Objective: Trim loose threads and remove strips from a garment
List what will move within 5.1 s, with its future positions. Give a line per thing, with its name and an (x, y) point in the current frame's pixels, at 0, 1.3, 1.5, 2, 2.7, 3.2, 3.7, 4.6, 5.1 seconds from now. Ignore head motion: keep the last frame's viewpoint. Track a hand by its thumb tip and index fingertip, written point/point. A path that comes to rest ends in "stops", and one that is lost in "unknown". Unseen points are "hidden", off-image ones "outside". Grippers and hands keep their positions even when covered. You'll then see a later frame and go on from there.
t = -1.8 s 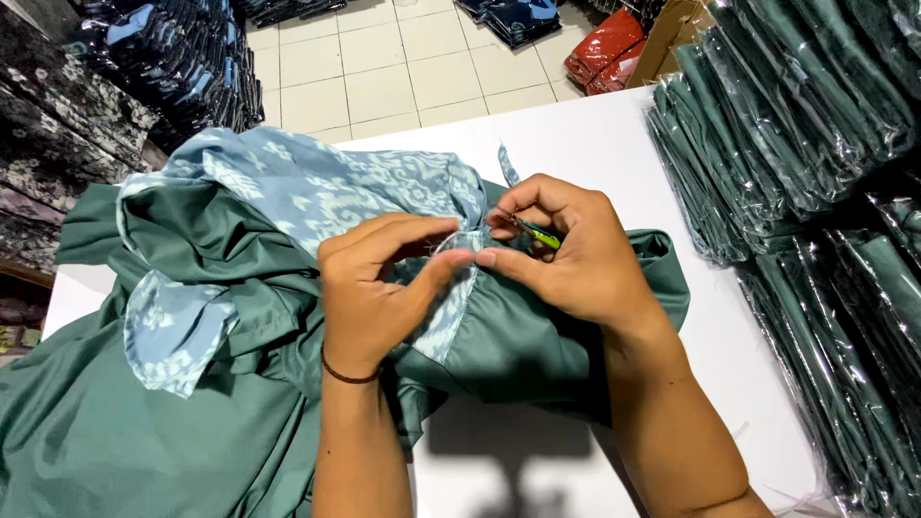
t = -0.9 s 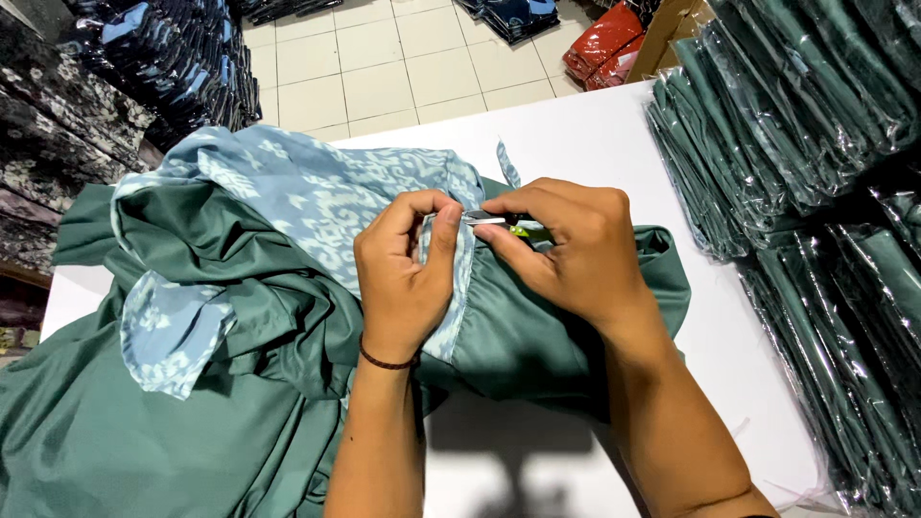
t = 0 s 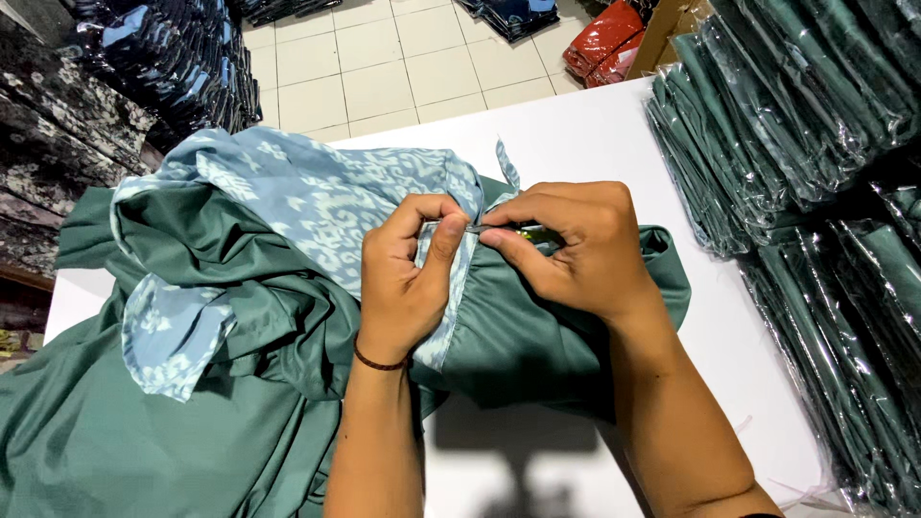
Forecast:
thread snips with lime green handle: (515, 230) (530, 243) (529, 250) (527, 256) (544, 262) (541, 267) (548, 241) (544, 260) (546, 273)
left hand: (455, 215)/(460, 225) (445, 245)/(453, 245) (454, 248)/(460, 246) (459, 244)/(464, 242) (447, 220)/(459, 235) (477, 239)/(484, 244) (473, 248)/(473, 255) (454, 227)/(459, 243) (470, 274)/(480, 266)
right hand: (478, 229)/(486, 226) (531, 263)/(502, 220) (512, 263)/(492, 249) (495, 263)/(489, 264) (481, 261)/(493, 266) (475, 245)/(495, 252) (516, 235)/(506, 233) (472, 280)/(489, 268) (483, 265)/(499, 271)

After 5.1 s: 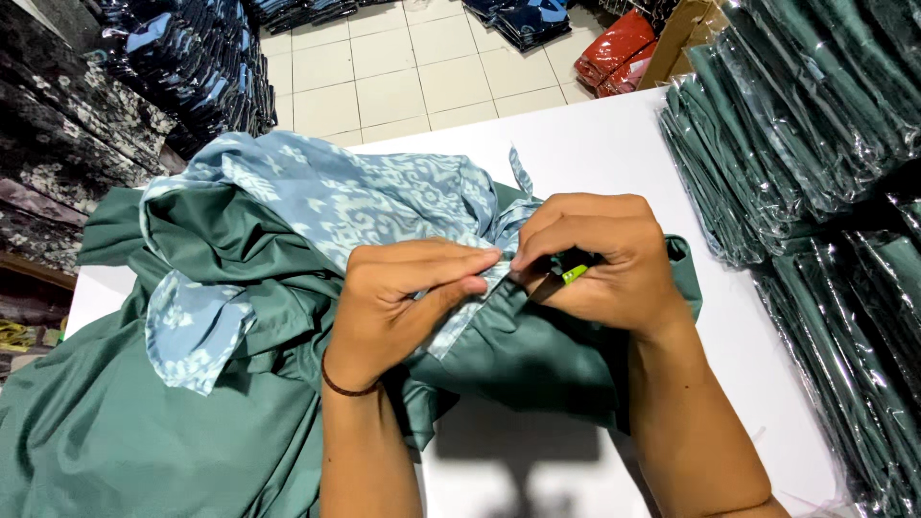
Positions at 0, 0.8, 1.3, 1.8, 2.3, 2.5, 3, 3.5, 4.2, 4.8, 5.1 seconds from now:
thread snips with lime green handle: (561, 278) (550, 282) (562, 264) (559, 290) (579, 280) (573, 289) (507, 316) (494, 324) (463, 324) (518, 251) (511, 254)
left hand: (486, 277)/(496, 269) (456, 251)/(463, 253) (481, 260)/(490, 270) (476, 272)/(464, 275) (424, 269)/(419, 275) (504, 288)/(499, 244) (433, 226)/(436, 244) (448, 303)/(465, 296) (446, 210)/(451, 217) (444, 220)/(447, 221) (454, 213)/(459, 217)
right hand: (500, 269)/(515, 275) (514, 255)/(515, 268) (508, 266)/(517, 259) (542, 277)/(519, 281) (559, 236)/(554, 267) (551, 241)/(542, 275) (508, 283)/(498, 284) (490, 274)/(487, 285) (462, 270)/(464, 284) (488, 258)/(479, 244) (478, 262)/(474, 256)

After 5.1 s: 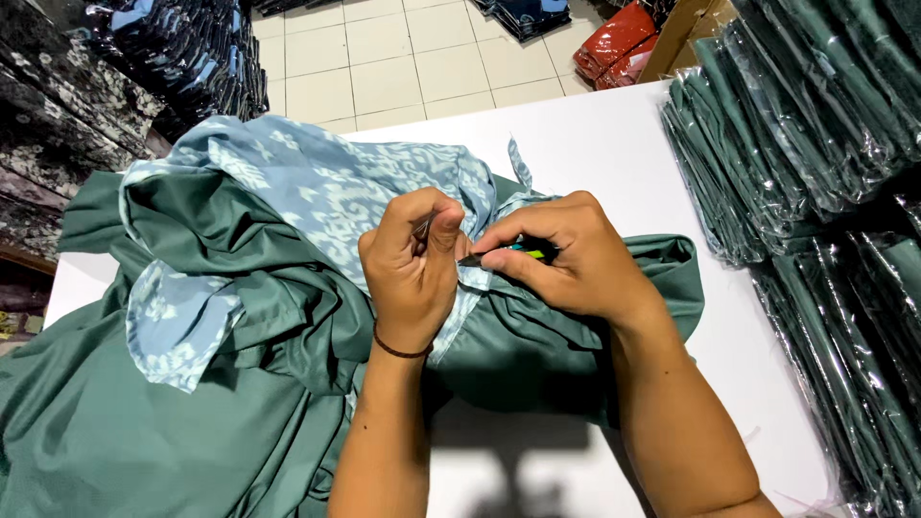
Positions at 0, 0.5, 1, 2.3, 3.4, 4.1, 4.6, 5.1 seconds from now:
thread snips with lime green handle: (515, 250) (523, 250) (542, 233) (541, 229) (535, 245) (550, 251) (558, 247) (564, 240)
left hand: (456, 206)/(461, 211) (471, 214)/(474, 220) (478, 228)/(480, 228) (481, 220)/(484, 225) (437, 197)/(453, 238) (484, 248)/(492, 248) (436, 229)/(446, 225) (505, 293)/(491, 214)
right hand: (481, 258)/(476, 252) (480, 264)/(489, 248) (480, 211)/(498, 220) (503, 222)/(500, 226) (478, 256)/(495, 260) (485, 245)/(511, 259) (488, 239)/(517, 254) (516, 237)/(529, 246)

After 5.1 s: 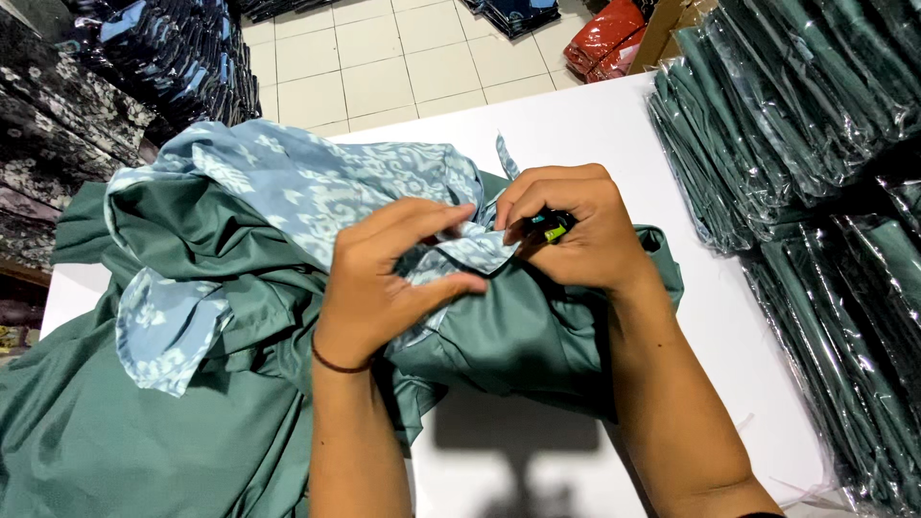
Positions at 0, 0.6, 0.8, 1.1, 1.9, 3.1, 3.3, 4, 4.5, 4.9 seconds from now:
thread snips with lime green handle: (547, 232) (547, 198) (552, 195) (575, 182) (562, 187) (562, 185) (546, 194) (537, 204) (528, 204) (524, 186)
left hand: (489, 287)/(472, 209) (340, 222)/(345, 138) (467, 252)/(462, 242) (460, 220)/(461, 250) (465, 228)/(459, 230) (473, 233)/(458, 207) (472, 239)/(469, 226) (474, 219)/(461, 197) (467, 208)/(465, 203) (451, 195)/(459, 203)
right hand: (499, 231)/(512, 239) (514, 198)/(507, 196) (517, 194)/(515, 193) (527, 157)/(529, 149) (520, 183)/(521, 181) (506, 188)/(516, 132) (501, 193)/(499, 185) (493, 210)/(492, 204) (493, 207)/(483, 198) (494, 183)/(497, 151)

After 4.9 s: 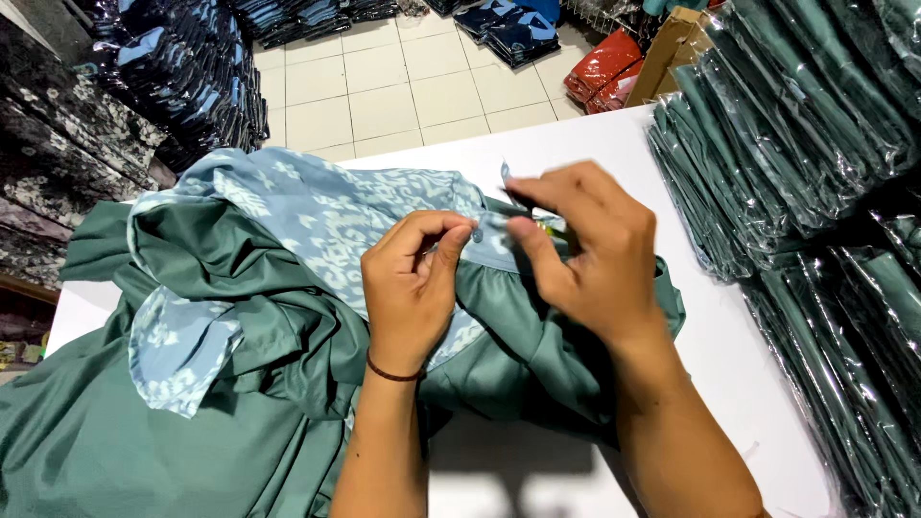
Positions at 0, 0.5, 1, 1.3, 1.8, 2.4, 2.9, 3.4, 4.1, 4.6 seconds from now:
thread snips with lime green handle: (532, 216) (527, 240) (546, 237) (556, 236) (558, 221) (545, 240) (523, 265) (526, 266) (541, 240) (550, 258)
left hand: (462, 223)/(469, 230) (465, 226)/(469, 231) (392, 220)/(401, 250) (506, 280)/(498, 241) (481, 249)/(483, 252) (447, 232)/(449, 233) (458, 244)/(463, 245) (462, 248)/(468, 250) (466, 246)/(469, 250) (449, 224)/(439, 263)
right hand: (505, 213)/(507, 183) (499, 229)/(497, 224) (506, 245)/(505, 234) (510, 247)/(514, 235) (516, 227)/(516, 221) (502, 247)/(499, 215) (491, 269)/(492, 257) (496, 272)/(495, 260) (515, 259)/(491, 195) (501, 276)/(508, 257)

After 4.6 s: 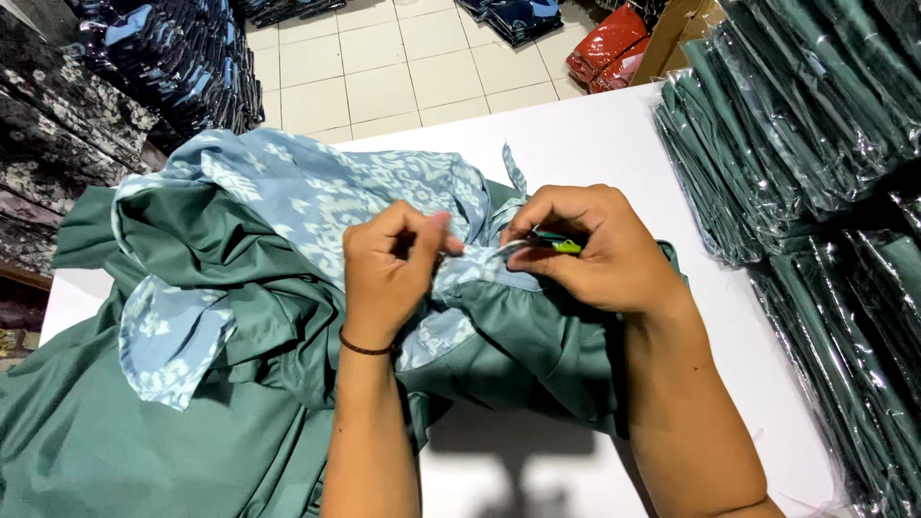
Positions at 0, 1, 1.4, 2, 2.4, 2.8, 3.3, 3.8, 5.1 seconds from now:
thread snips with lime green handle: (554, 245) (596, 184) (575, 206) (565, 277) (573, 246) (550, 253) (583, 212) (573, 223) (532, 240)
left hand: (448, 210)/(439, 250) (446, 269)/(436, 264) (404, 211)/(416, 220) (490, 230)/(490, 229) (469, 233)/(487, 220) (493, 248)/(504, 246) (488, 247)/(499, 242) (482, 245)/(493, 238) (470, 220)/(471, 226)
right hand: (503, 264)/(511, 243) (560, 182)/(567, 176) (531, 209)/(541, 192) (502, 282)/(515, 270) (545, 245)/(507, 232) (503, 246)/(493, 217) (533, 204)/(532, 202) (537, 207)/(526, 219) (504, 246)/(503, 228)

